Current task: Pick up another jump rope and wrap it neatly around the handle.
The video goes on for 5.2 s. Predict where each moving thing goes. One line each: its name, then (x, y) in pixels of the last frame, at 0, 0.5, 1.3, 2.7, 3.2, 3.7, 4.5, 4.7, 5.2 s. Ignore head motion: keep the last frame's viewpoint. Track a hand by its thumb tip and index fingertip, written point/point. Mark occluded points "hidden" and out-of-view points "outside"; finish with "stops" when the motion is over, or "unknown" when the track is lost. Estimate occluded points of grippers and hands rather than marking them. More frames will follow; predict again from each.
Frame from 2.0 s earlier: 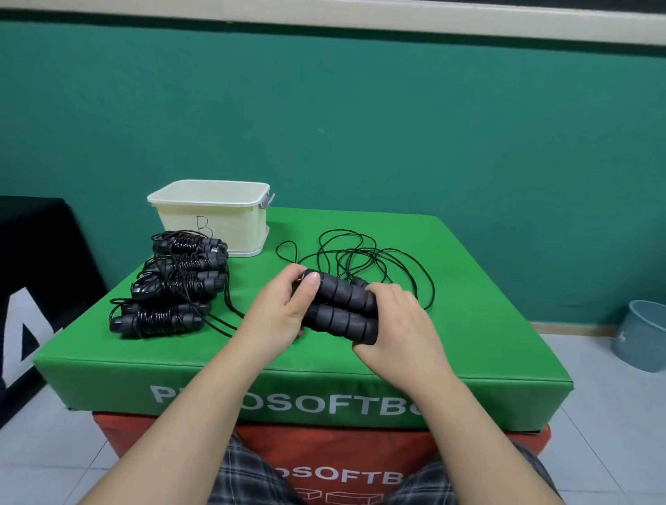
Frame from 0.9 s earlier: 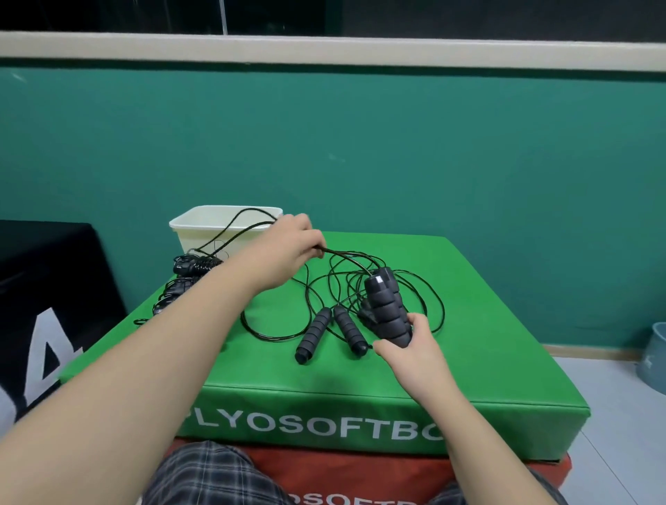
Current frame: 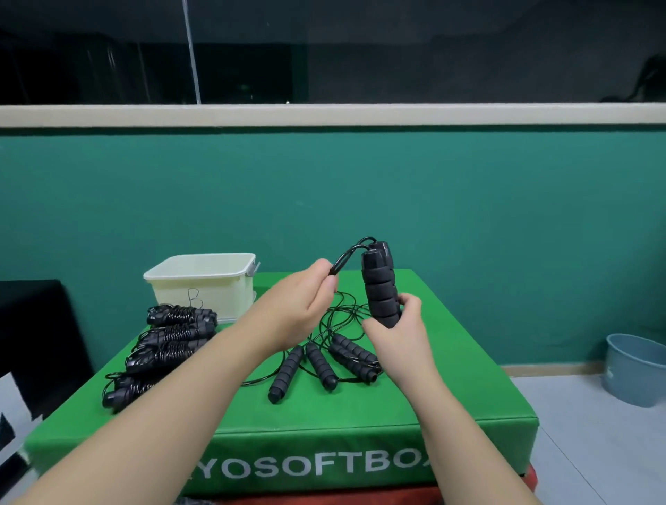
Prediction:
black jump rope with foam handles: (381, 285) (392, 286) (311, 332) (309, 341) (344, 318) (348, 335) (312, 394) (310, 389) (314, 350)
left hand: (336, 275)/(328, 292) (342, 313)/(349, 310) (337, 327)/(294, 275) (301, 349)/(281, 307) (345, 411)/(341, 402) (295, 387)/(314, 374) (293, 315)/(268, 338) (306, 324)/(290, 347) (345, 379)/(346, 394)
right hand: (367, 320)/(385, 297) (367, 288)/(382, 290) (310, 384)/(318, 353) (313, 376)/(320, 377) (329, 350)/(336, 355) (333, 368)/(339, 361) (341, 403)/(343, 373) (340, 395)/(345, 366) (345, 371)/(355, 341)

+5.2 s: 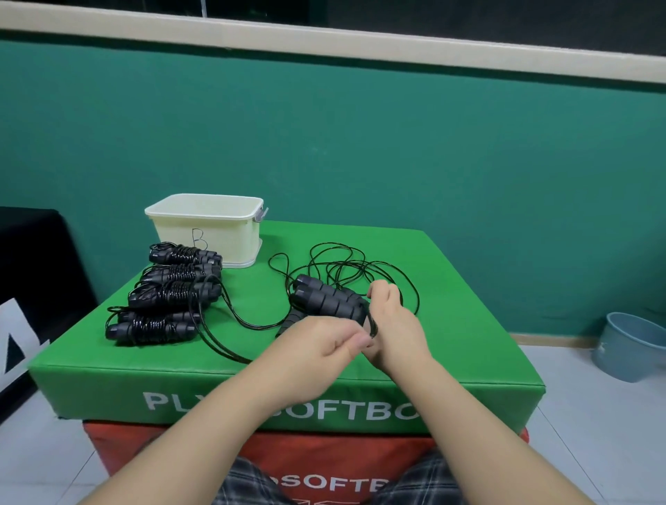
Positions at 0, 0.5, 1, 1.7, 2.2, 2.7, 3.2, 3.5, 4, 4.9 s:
black jump rope with foam handles: (331, 301) (333, 285) (329, 286) (322, 293) (326, 302) (324, 297) (326, 299) (347, 285) (328, 308) (323, 313)
left hand: (368, 335)/(365, 350) (323, 342)/(333, 347) (328, 325)/(327, 321) (321, 322)/(331, 320) (317, 317)/(312, 334) (322, 310)/(311, 342) (325, 320)/(324, 337) (337, 328)/(352, 298) (312, 331)/(318, 336) (315, 330)/(326, 347)
right hand: (360, 325)/(372, 296) (339, 324)/(365, 302) (314, 327)/(326, 314) (330, 326)/(348, 286) (348, 319)/(336, 306) (336, 324)/(348, 295) (325, 334)/(356, 293) (349, 312)/(355, 302) (334, 328)/(339, 318) (342, 321)/(326, 331)

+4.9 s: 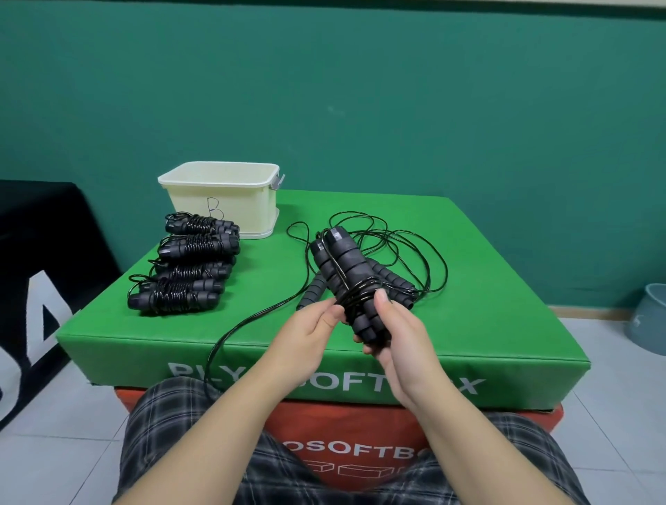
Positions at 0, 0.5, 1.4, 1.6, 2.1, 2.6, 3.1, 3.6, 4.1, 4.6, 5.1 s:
black jump rope with foam handles: (351, 283) (339, 285) (329, 290) (331, 292) (337, 285) (334, 284) (340, 279) (356, 277) (345, 288) (340, 292) (343, 285)
left hand: (343, 301)/(355, 320) (330, 303)/(322, 318) (330, 302)/(326, 320) (321, 303)/(327, 314) (318, 302)/(325, 297) (323, 298)/(322, 309) (333, 300)/(334, 308) (331, 300)/(344, 300) (331, 287)/(339, 317) (330, 292)/(320, 316) (344, 302)/(341, 315)
right hand: (373, 292)/(354, 302) (367, 291)/(338, 305) (330, 331)/(349, 275) (333, 325)/(348, 280) (349, 302)/(339, 296) (369, 294)/(346, 269) (331, 331)/(362, 267) (346, 311)/(370, 272) (360, 300)/(344, 302) (362, 299)/(351, 277) (339, 324)/(365, 258)

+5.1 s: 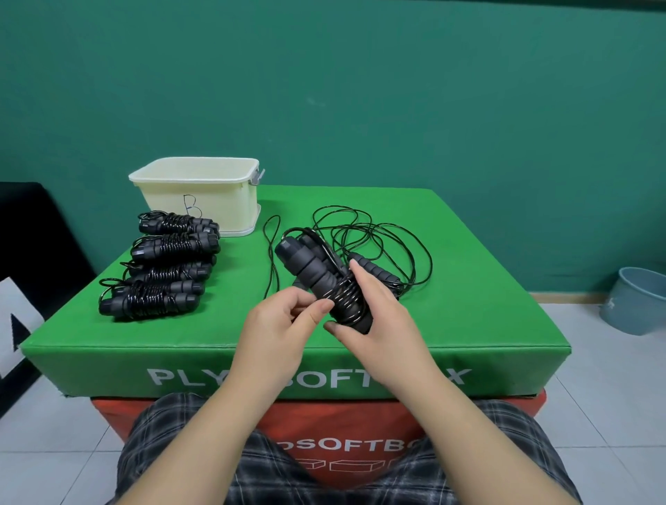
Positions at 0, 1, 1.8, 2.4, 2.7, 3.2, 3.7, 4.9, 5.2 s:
black jump rope with foam handles: (326, 282) (326, 282) (333, 278) (325, 286) (321, 290) (326, 284) (343, 274) (337, 288) (346, 283)
left hand: (327, 300)/(325, 313) (317, 294)/(303, 321) (325, 293)/(321, 313) (311, 291)/(317, 305) (309, 285)/(299, 310) (316, 295)/(316, 306) (312, 291)/(325, 297) (330, 296)/(307, 327) (327, 296)/(322, 322)
right hand: (323, 322)/(348, 253) (358, 286)/(356, 257) (333, 320)/(358, 249) (337, 305)/(325, 300) (346, 296)/(339, 273) (314, 334)/(345, 263) (334, 301)/(352, 264) (315, 341)/(355, 281) (328, 321)/(362, 269)

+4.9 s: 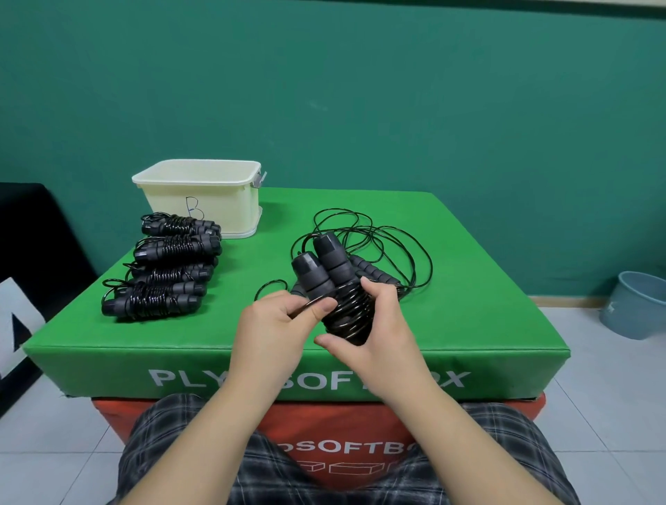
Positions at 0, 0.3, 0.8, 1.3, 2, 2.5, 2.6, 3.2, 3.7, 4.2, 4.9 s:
black jump rope with foam handles: (338, 291) (347, 286) (350, 286) (338, 294) (326, 298) (332, 294) (336, 289) (328, 295) (325, 297) (324, 291) (340, 297)
left hand: (331, 298)/(308, 329) (328, 298)/(323, 324) (315, 299)/(323, 309) (306, 296)/(320, 288) (311, 289)/(294, 325) (312, 299)/(310, 317) (309, 297)/(320, 306) (287, 292)/(292, 310) (299, 284)/(309, 305) (311, 277)/(299, 301) (300, 295)/(296, 313)
right hand: (316, 342)/(355, 283) (329, 323)/(363, 272) (335, 312)/(351, 263) (341, 322)/(343, 282) (353, 296)/(339, 265) (320, 334)/(344, 256) (327, 325)/(344, 256) (320, 329)/(331, 270) (328, 327)/(329, 288) (308, 324)/(327, 258) (336, 307)/(351, 261)

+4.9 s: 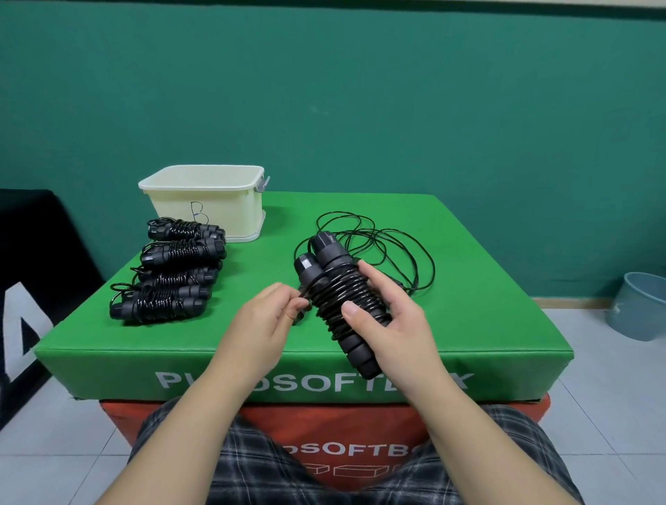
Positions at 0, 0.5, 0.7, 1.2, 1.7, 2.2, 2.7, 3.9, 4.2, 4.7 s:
black jump rope with foam handles: (342, 299) (341, 301) (338, 301) (337, 301) (355, 291) (342, 305) (332, 295) (339, 303) (335, 300) (333, 295)
left hand: (304, 297)/(300, 316) (306, 300)/(303, 328) (309, 300)/(322, 320) (309, 290)/(319, 301) (327, 305)/(343, 292) (316, 285)/(319, 299) (309, 285)/(306, 313) (307, 290)/(324, 294) (300, 285)/(309, 303) (312, 285)/(310, 311)
right hand: (339, 309)/(353, 263) (341, 309)/(350, 271) (342, 308)/(344, 269) (336, 301)/(328, 265) (344, 317)/(351, 268) (341, 315)/(343, 272) (348, 295)/(343, 257) (337, 324)/(334, 281) (339, 308)/(338, 257) (311, 343)/(340, 250)

